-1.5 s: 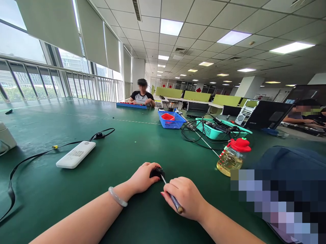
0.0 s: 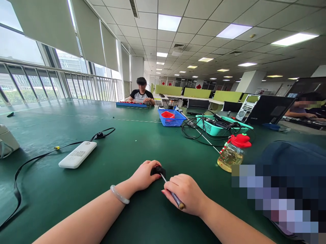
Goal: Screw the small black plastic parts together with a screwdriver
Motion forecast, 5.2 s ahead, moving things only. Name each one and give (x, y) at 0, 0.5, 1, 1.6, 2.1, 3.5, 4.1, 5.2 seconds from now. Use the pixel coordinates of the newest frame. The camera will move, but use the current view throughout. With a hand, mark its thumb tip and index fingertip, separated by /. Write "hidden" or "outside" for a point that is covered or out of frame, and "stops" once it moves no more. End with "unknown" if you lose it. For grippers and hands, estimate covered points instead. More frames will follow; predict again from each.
screwdriver with purple handle: (172, 193) (171, 194) (172, 186) (183, 169) (177, 173) (173, 174) (176, 178) (187, 160)
left hand: (158, 176)/(161, 167) (158, 176)/(161, 167) (159, 176)/(163, 165) (159, 178)/(163, 165) (160, 178)/(164, 169) (164, 178)/(163, 171) (163, 177)/(163, 172) (152, 171)/(156, 168)
right hand: (166, 188)/(169, 193) (164, 190)/(167, 193) (167, 183)/(169, 187) (178, 164)/(178, 172) (171, 166)/(173, 176) (167, 168)/(174, 180) (168, 172)/(173, 183) (192, 148)/(187, 158)

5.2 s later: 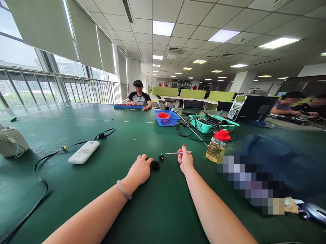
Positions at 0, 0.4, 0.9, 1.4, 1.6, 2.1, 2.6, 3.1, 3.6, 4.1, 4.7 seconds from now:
black plastic housing: (155, 165) (155, 166) (157, 166) (141, 167) (139, 168) (104, 184) (75, 175) (76, 174) (74, 173) (74, 174) (77, 174)
small black plastic insert: (161, 157) (161, 157) (161, 167) hidden hidden hidden (62, 168) (65, 172) (64, 175) (62, 177) (81, 169)
left hand: (149, 163)/(152, 161) (154, 164)/(156, 158) (157, 168)/(161, 163) (165, 172)/(166, 166) (164, 172)/(164, 169) (105, 184)/(111, 181) (74, 164)/(72, 162) (76, 167)/(73, 166) (79, 170)/(76, 168) (64, 177)/(60, 172) (80, 171)/(79, 161)
right hand: (183, 143)/(179, 152) (176, 147)/(174, 155) (181, 145)/(179, 154) (184, 145)/(181, 154) (184, 146)/(181, 154) (183, 145)/(180, 154) stops

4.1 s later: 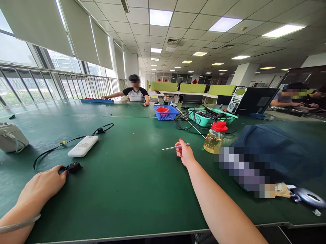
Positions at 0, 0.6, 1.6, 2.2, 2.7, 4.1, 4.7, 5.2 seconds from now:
small black plastic insert: (63, 170) (81, 162) stops
left hand: (65, 170)/(61, 166) (80, 164)/(78, 155) (72, 166)/(74, 155) (72, 168)/(75, 159) (72, 167)/(76, 159) (73, 168)/(78, 159) (75, 167)/(77, 159) (76, 165)/(76, 156)

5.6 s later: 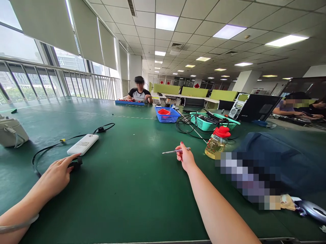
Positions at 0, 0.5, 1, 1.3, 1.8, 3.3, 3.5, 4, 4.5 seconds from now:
screwdriver with purple handle: (177, 150) (176, 150) (176, 151) (175, 151) (161, 150) (167, 154) (165, 154) (160, 161) (163, 158)
black plastic housing: (76, 163) (77, 164) (78, 165) (79, 164) (122, 174) (152, 156) stops
right hand: (180, 141)/(177, 149) (180, 141)/(177, 150) (179, 141)/(177, 149) (178, 141)/(175, 149) (157, 153)/(158, 151) (168, 146)/(166, 157) (166, 147)/(164, 157) (157, 158)/(157, 163) (160, 155)/(160, 161)

